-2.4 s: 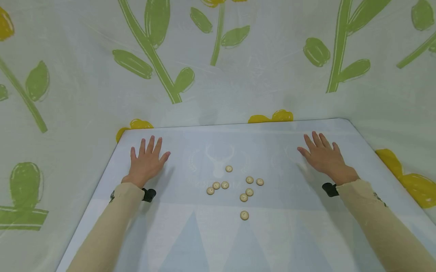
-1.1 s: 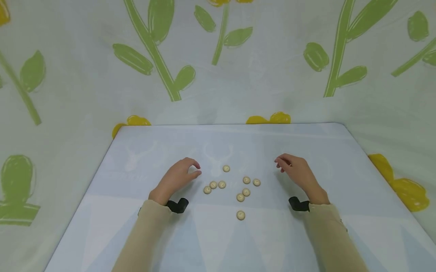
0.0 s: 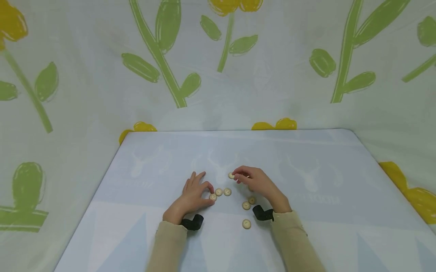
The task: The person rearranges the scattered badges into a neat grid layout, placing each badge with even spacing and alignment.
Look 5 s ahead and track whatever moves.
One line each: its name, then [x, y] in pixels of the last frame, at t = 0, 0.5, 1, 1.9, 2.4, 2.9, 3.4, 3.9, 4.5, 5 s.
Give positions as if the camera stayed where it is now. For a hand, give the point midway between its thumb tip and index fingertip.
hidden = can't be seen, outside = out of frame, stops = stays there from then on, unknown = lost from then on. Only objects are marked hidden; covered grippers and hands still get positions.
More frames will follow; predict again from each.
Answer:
round gold badge: [219, 192] [219, 192] [220, 192] [226, 187] [223, 180] [217, 175] [215, 176] stops
right hand: [233, 177] [223, 186] [219, 194] [224, 188] [221, 182] [216, 177] [213, 177] stops

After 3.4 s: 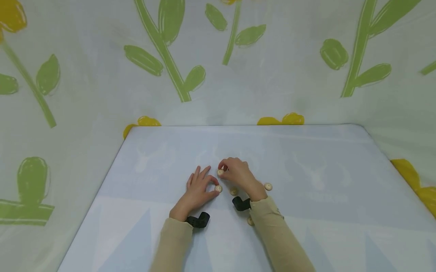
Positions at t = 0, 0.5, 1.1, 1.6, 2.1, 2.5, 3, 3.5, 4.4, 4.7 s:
right hand: [218, 173] [217, 176] [216, 175] [217, 175] [218, 174] [224, 164] [226, 167] [230, 178] [232, 191] [231, 194]

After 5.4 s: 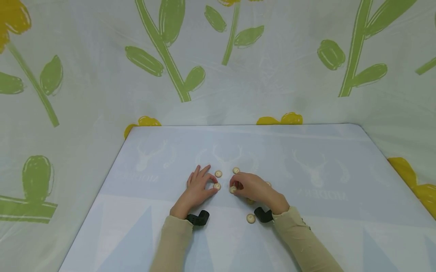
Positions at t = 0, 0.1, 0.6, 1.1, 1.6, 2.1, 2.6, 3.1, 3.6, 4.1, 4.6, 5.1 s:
round gold badge: [232, 190] [233, 189] [233, 189] [232, 186] [233, 178] [229, 165] [223, 163] [221, 163] stops
right hand: [231, 191] [231, 191] [231, 191] [231, 188] [231, 180] [228, 167] [221, 165] stops

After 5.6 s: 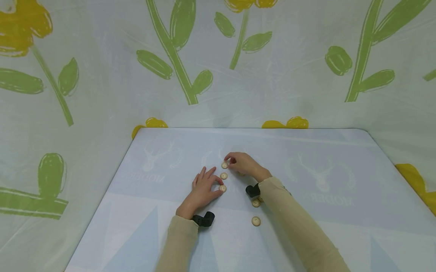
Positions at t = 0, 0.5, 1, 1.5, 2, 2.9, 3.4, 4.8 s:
right hand: [226, 164] [234, 161] [239, 165] [244, 168] [243, 167] [242, 171] [240, 173] [242, 178]

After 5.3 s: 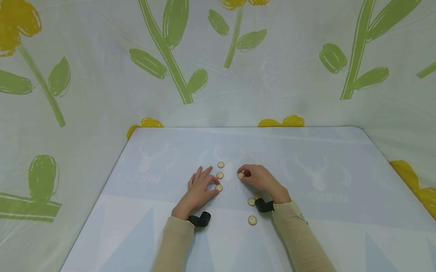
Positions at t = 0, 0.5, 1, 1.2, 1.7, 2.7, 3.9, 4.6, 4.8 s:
round gold badge: [240, 175] [242, 175] [240, 172] [239, 169] [236, 167] stops
right hand: [239, 178] [240, 177] [238, 173] [237, 171] [235, 169] stops

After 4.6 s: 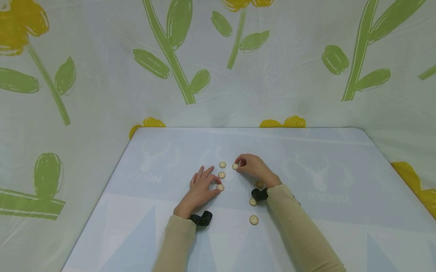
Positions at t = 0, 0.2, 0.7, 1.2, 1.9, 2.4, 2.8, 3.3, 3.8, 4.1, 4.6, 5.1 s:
right hand: [235, 168] [235, 168] [237, 164] [246, 168] [255, 178] [256, 182] [257, 185] [259, 186] [258, 186] [257, 186] [257, 185] [253, 182]

